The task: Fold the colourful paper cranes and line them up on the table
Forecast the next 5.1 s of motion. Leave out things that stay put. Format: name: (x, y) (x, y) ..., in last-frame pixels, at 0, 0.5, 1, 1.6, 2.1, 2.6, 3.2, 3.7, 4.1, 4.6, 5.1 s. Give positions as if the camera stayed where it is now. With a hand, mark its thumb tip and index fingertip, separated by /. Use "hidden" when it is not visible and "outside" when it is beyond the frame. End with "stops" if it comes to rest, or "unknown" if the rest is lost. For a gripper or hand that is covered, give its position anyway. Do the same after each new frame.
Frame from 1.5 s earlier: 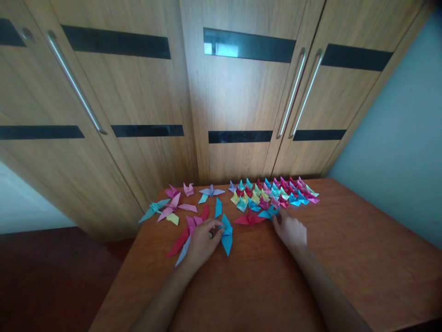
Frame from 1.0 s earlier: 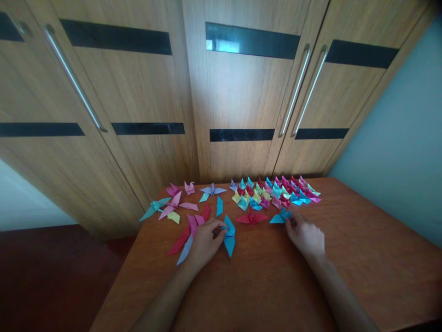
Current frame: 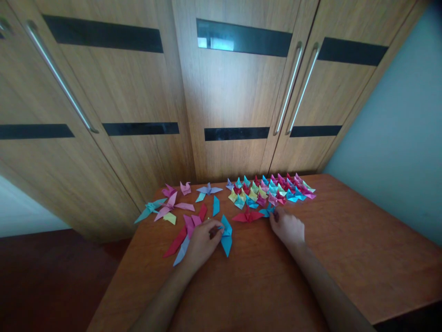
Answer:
blue paper crane: (227, 234) (233, 239) (241, 236) (240, 233) (236, 225) (265, 212) (288, 207) stops
left hand: (223, 230)/(226, 232) (230, 233)/(233, 235) (231, 232)/(231, 224) (233, 235)/(233, 241) (228, 229)/(227, 237) (233, 234)/(234, 240) (233, 236)/(235, 241) (232, 236)/(235, 241) (233, 236)/(235, 241) (233, 236)/(235, 242) (181, 214)/(181, 207)
right hand: (273, 215)/(277, 217) (261, 216)/(260, 224) (244, 225)/(244, 227) (250, 227)/(248, 225) (258, 220)/(258, 217) (273, 215)/(274, 220) (293, 211)/(296, 212) (292, 211)/(295, 213) (291, 211)/(295, 213) (294, 208)/(296, 207) (233, 234)/(232, 241)

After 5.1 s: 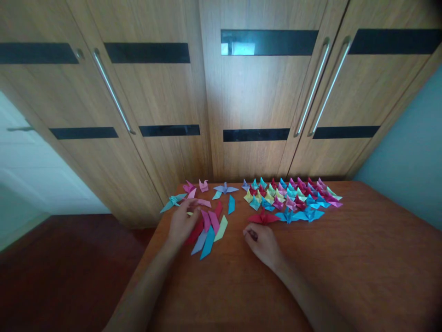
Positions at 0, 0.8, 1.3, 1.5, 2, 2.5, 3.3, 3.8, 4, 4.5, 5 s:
mint green paper crane: (173, 201) (180, 206) (205, 203) (220, 201) (253, 221) (258, 232) (259, 224) (256, 237) (262, 252) (314, 211) (331, 211)
left hand: (200, 207)/(200, 201) (182, 210)/(183, 203) unknown
right hand: (247, 232)/(246, 238) (247, 239)/(245, 243) (247, 236)/(246, 241) (250, 233)/(247, 237) (258, 227)/(256, 228) (260, 228)/(259, 229) (275, 217)/(274, 215) (273, 224)/(268, 227) (265, 240)/(259, 234) (321, 215)/(319, 216) (337, 214)/(339, 216)

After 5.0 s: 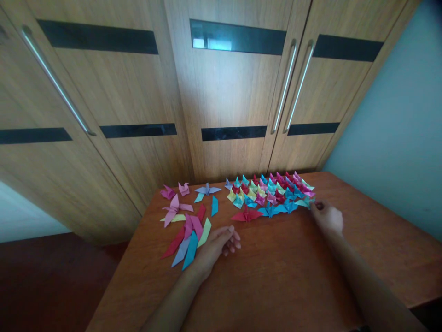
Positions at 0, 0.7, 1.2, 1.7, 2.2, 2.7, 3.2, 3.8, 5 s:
large pink paper crane: (171, 209) (171, 209) (171, 209) (171, 209) (171, 209) (171, 209) (177, 209) (169, 206) (230, 232)
left hand: (232, 227)/(239, 240) (233, 227)/(239, 240) (233, 228)/(239, 240) (233, 228)/(239, 240) (234, 231)/(238, 240) (185, 208)/(184, 204) (173, 212)/(172, 209) (166, 210)/(166, 209) (226, 235)/(227, 227)
right hand: (311, 204)/(313, 205) (308, 204)/(313, 205) (308, 204)/(312, 205) (307, 204)/(313, 206) (300, 207)/(298, 208) (228, 235)/(228, 242) (228, 239)/(227, 244) (228, 239)/(226, 244) (235, 229)/(233, 234)

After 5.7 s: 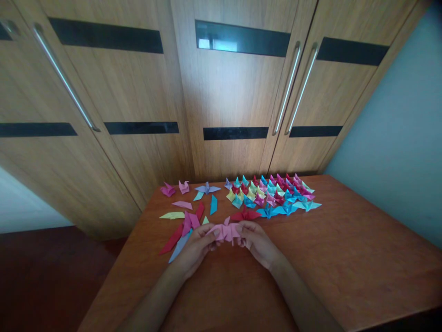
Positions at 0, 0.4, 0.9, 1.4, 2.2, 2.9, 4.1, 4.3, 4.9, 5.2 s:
large pink paper crane: (226, 231) (222, 232) (229, 245) (234, 227) (248, 220) (308, 215) stops
left hand: (220, 231)/(222, 236) (215, 228)/(213, 232) (222, 234)/(218, 242) (219, 225)/(224, 239) (227, 235)/(228, 243) stops
right hand: (238, 228)/(237, 235) (235, 237)/(234, 239) (233, 245)/(231, 241) (238, 228)/(240, 232) (258, 227)/(258, 226) (312, 218)/(316, 221) (312, 216)/(316, 217) stops

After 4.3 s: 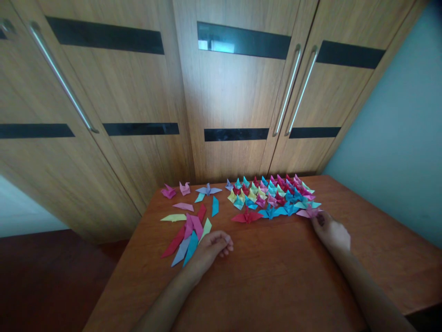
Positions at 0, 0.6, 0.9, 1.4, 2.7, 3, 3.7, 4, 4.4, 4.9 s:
lavender paper crane: (208, 190) (208, 190) (208, 190) (208, 190) (213, 190) (224, 204) (233, 230) (235, 234) (235, 232) (235, 229)
left hand: (231, 237)/(232, 246) (231, 238)/(232, 247) (231, 238)/(232, 247) (231, 238)/(232, 246) (215, 185)/(211, 180) (218, 207)/(217, 209) (227, 228)/(229, 227) (231, 233)/(231, 240) (227, 231)/(229, 237) (224, 230)/(220, 236)
right hand: (313, 216)/(316, 217) (313, 216)/(317, 218) (312, 217)/(315, 217) (313, 217)/(317, 217) (233, 237)/(232, 242) (241, 227)/(236, 233) (239, 230)/(236, 235) (243, 234)/(239, 239) (251, 227)/(250, 233) (255, 221)/(255, 229)

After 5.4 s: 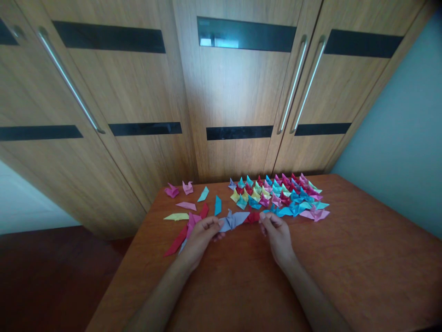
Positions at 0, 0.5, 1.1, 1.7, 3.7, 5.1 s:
lavender paper crane: (232, 220) (239, 226) (295, 222) (291, 220) stops
small pink paper crane: (188, 188) (188, 188) (188, 188) (188, 188) (190, 188) (228, 242)
left hand: (224, 222)/(223, 231) (234, 229)/(234, 239) (244, 239)/(244, 250) (245, 242)/(245, 251) (193, 187)/(194, 185) (224, 239)/(227, 240)
right hand: (261, 216)/(261, 227) (245, 232)/(245, 235) (301, 228)/(302, 226) (297, 226)/(299, 227) (229, 235)/(231, 244) (233, 240)/(234, 248)

